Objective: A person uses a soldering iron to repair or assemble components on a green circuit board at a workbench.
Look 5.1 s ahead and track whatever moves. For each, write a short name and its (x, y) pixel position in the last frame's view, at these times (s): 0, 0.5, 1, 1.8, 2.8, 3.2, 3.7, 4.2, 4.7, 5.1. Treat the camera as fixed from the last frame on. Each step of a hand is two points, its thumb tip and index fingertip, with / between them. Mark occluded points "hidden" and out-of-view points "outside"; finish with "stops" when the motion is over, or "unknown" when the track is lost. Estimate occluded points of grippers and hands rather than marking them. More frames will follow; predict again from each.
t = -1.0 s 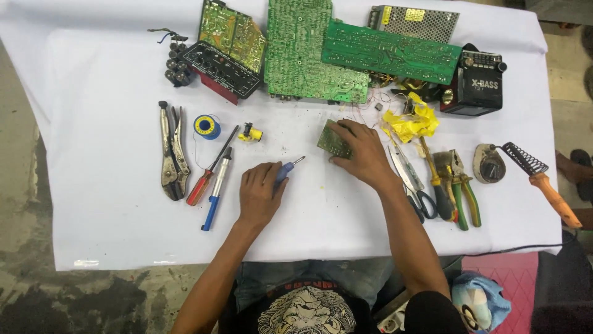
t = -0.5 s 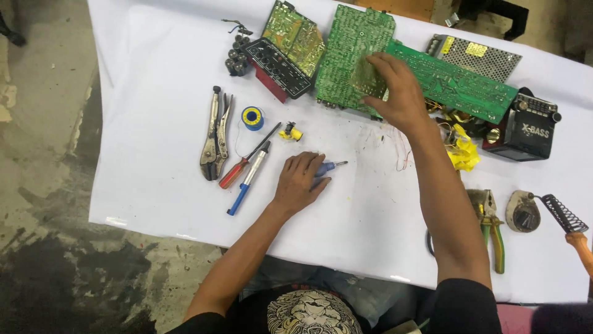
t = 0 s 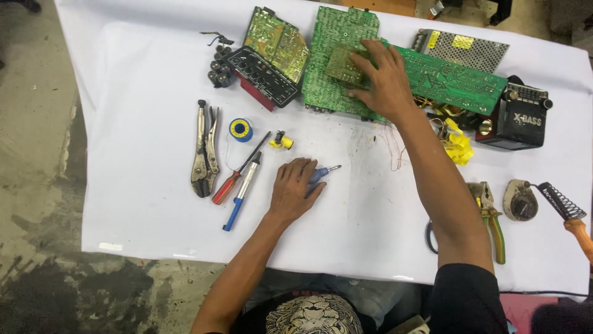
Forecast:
long green rectangular circuit board: (440, 81) (434, 74) (438, 60) (416, 129) (413, 137) stops
small circuit board with capacitors and yellow parts: hidden hidden (423, 95) (423, 95) (423, 95) (422, 96) (437, 95) (447, 101) (454, 105) (457, 110)
right hand: (349, 94)/(351, 56) (419, 103)/(422, 50) (438, 91)/(442, 39) (408, 152)/(398, 105) (443, 106)/(453, 89) (412, 108)/(431, 82) (439, 98)/(447, 86) (454, 104)/(463, 96) (451, 110)/(467, 98) (444, 127)/(478, 90)

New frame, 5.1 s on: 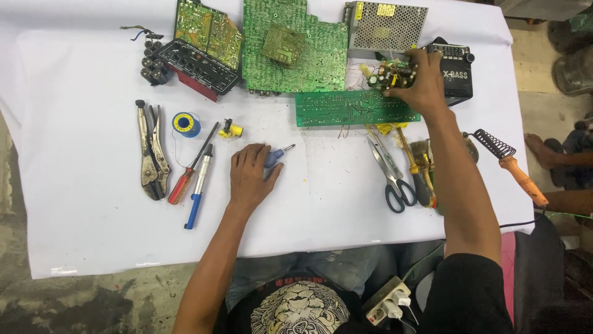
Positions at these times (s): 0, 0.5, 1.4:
small circuit board with capacitors and yellow parts: (391, 76) (395, 70) (329, 147)
right hand: (385, 95)/(408, 55) (412, 60)/(406, 53) (350, 141)/(352, 127)

